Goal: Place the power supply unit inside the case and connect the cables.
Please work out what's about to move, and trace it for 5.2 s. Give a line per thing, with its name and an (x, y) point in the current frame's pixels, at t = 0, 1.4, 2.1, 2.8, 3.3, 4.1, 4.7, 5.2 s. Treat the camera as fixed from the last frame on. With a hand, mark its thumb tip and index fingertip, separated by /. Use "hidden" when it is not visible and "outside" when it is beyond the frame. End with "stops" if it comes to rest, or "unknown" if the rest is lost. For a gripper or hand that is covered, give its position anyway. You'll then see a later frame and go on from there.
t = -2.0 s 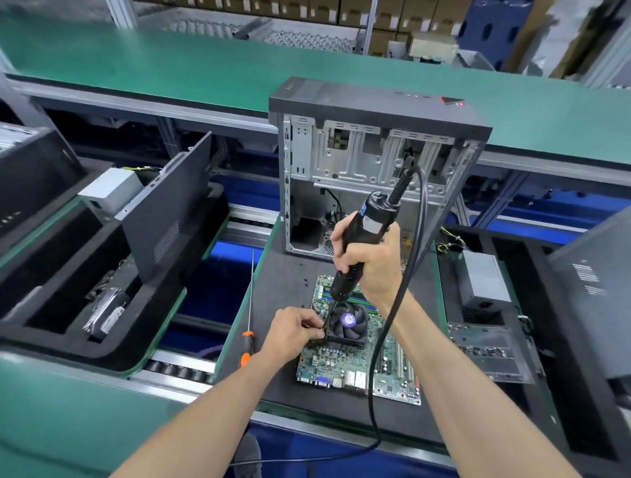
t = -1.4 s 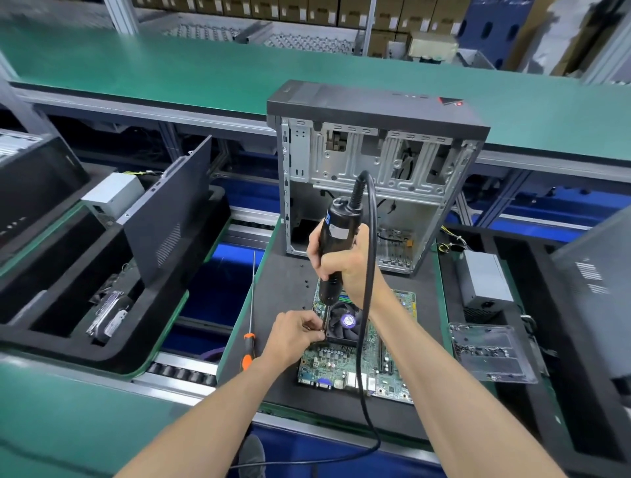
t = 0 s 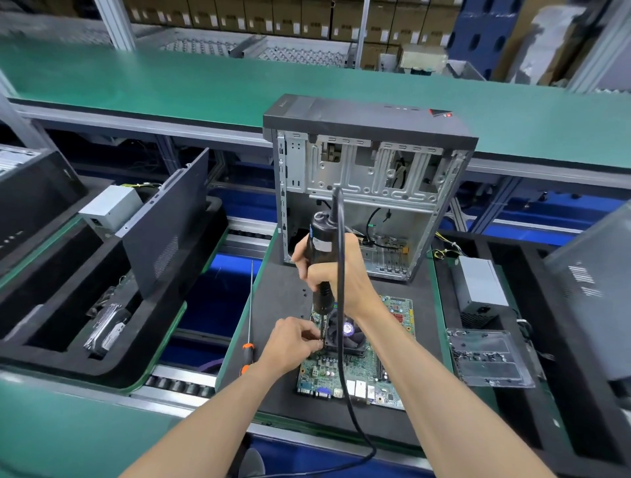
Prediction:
black corded electric screwdriver: (322, 258) (415, 245) (403, 241) (428, 254) (428, 268) (405, 271) (411, 266) (412, 231)
left hand: (321, 342)/(321, 344) (370, 337)/(372, 327) (371, 339)/(374, 325) (369, 339)/(370, 325) (371, 338)/(368, 344) (372, 339)/(372, 347) (371, 339)/(366, 343) (323, 311)/(341, 299)
right hand: (307, 278)/(297, 263) (392, 261)/(388, 246) (385, 259)/(380, 243) (403, 271)/(397, 251) (405, 285)/(399, 263) (389, 296)/(381, 279) (390, 286)/(380, 266) (389, 253)/(380, 232)

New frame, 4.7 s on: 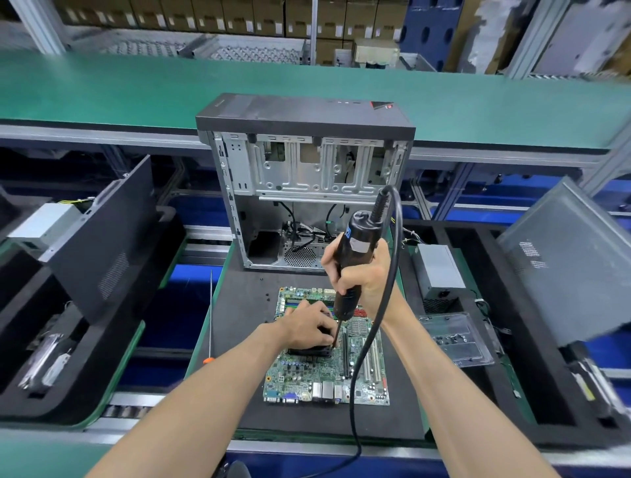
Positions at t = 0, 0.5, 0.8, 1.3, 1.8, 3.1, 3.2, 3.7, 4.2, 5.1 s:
black corded electric screwdriver: (355, 262) (349, 226) (315, 222) (300, 228) (278, 231) (279, 229) (279, 229) (279, 228) (284, 228) (264, 231)
left hand: (334, 338)/(329, 342) (283, 315)/(301, 300) (279, 317)/(288, 313) (286, 326)/(285, 320) (287, 324)/(284, 321) (286, 325)/(285, 320) (286, 325)/(285, 320) (286, 324)/(284, 321) (287, 324)/(284, 321) (256, 286)/(264, 298)
right hand: (337, 285)/(324, 265) (330, 251)/(320, 231) (300, 243)/(290, 222) (286, 249)/(277, 228) (267, 253)/(256, 236) (269, 249)/(264, 240) (269, 249)/(261, 239) (271, 249)/(258, 229) (274, 248)/(261, 228) (253, 253)/(235, 230)

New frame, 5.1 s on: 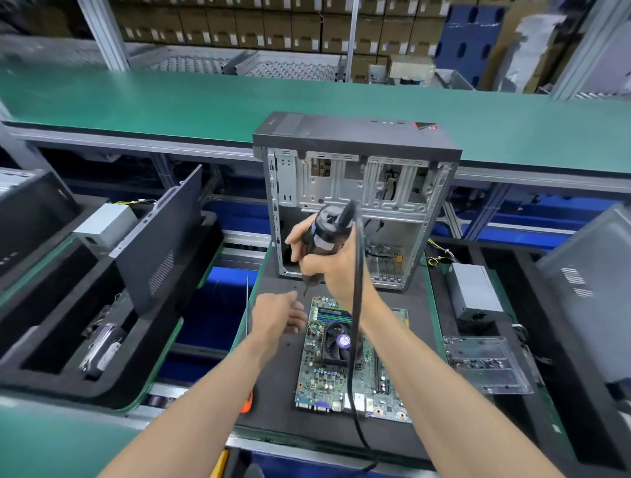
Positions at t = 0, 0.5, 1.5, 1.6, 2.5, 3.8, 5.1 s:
black corded electric screwdriver: (322, 244) (277, 365) (275, 373) (274, 373) (275, 362) stops
left hand: (295, 294)/(302, 306) (290, 300)/(292, 306) (273, 321)/(264, 320) (273, 321)/(266, 319) (289, 343)/(286, 338) (285, 289)/(296, 286) (302, 299)/(304, 300)
right hand: (305, 263)/(292, 241) (279, 380)/(254, 370) (332, 364)/(333, 316) stops

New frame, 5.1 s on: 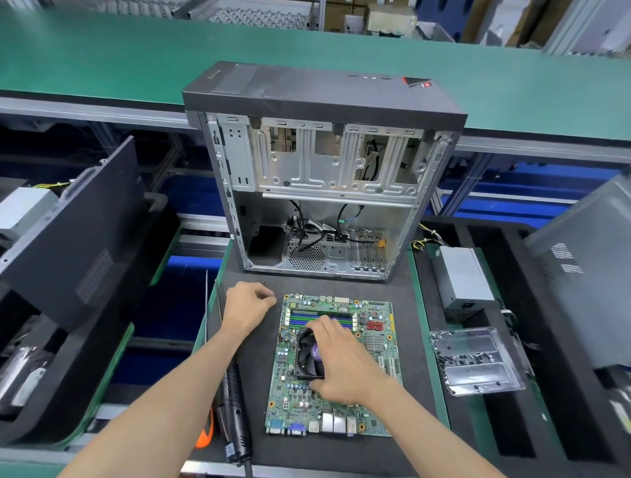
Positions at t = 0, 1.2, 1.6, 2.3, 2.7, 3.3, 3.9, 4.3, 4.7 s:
left hand: (271, 300)/(274, 300) (264, 279)/(259, 275) (264, 274)/(260, 277) (333, 312)/(324, 271) (423, 301)/(415, 309) (455, 347)/(457, 345) (453, 325)/(456, 324) (465, 353)/(467, 357) (466, 338)/(470, 343)
right hand: (308, 377)/(306, 325) (310, 377)/(307, 324) (311, 379)/(308, 326) (315, 383)/(317, 322) (404, 362)/(409, 335) (480, 375)/(489, 359) (486, 376)/(491, 361) stops

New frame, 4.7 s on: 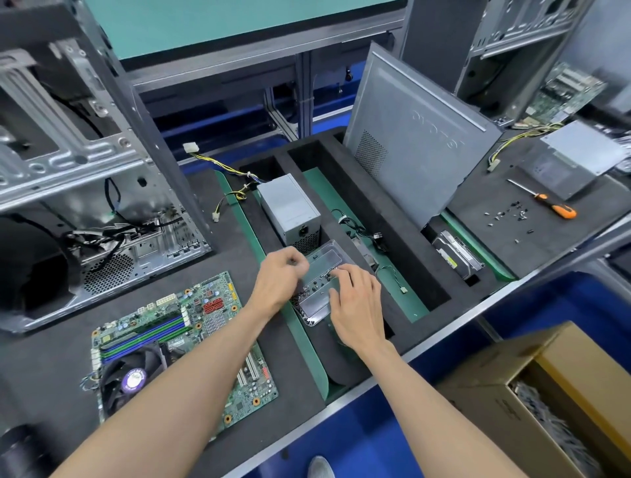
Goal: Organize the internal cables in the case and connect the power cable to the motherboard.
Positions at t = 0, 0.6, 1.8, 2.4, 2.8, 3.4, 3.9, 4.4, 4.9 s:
green motherboard with CPU fan: (182, 363) hidden (187, 371) (181, 353) (169, 345) (121, 335) (121, 310) (109, 309) (135, 338)
open desktop computer case: (69, 172) (69, 172) (69, 172) (69, 172) (35, 188) (1, 190) (9, 201) (21, 240) (73, 270)
left hand: (300, 268)/(302, 272) (221, 236)/(204, 266) outside outside/(6, 296) outside outside outside outside (3, 191)/(13, 192)
right hand: (336, 290)/(335, 275) (299, 285)/(296, 268) (136, 424)/(119, 360) (129, 403)/(107, 342) (117, 395)/(90, 332) (64, 390)/(26, 335) (61, 369)/(12, 295) (32, 357)/outside (36, 365)/(47, 297)

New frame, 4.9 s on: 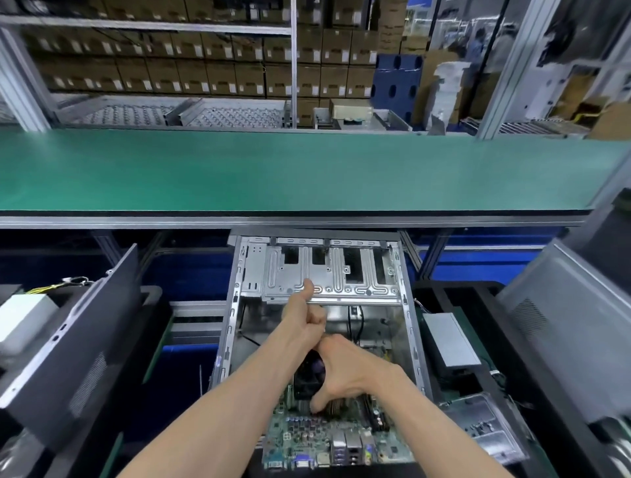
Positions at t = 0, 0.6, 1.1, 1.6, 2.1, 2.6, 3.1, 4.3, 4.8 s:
green motherboard with CPU fan: (335, 409) (332, 388) (326, 381) (326, 361) (335, 358) stops
left hand: (315, 282)/(311, 281) (315, 292)/(308, 296) (287, 304)/(287, 310) (267, 325)/(271, 327) (260, 354)/(263, 353) (271, 395)/(276, 393) (273, 396)/(278, 393) (292, 393)/(297, 394) (293, 394)/(302, 401)
right hand: (311, 405)/(311, 355) (310, 379)/(310, 351) (304, 372)/(305, 329) (304, 358)/(306, 307) (317, 355)/(313, 303) (317, 355)/(317, 305) (315, 357)/(320, 306) (315, 358)/(316, 308) (313, 357)/(314, 308)

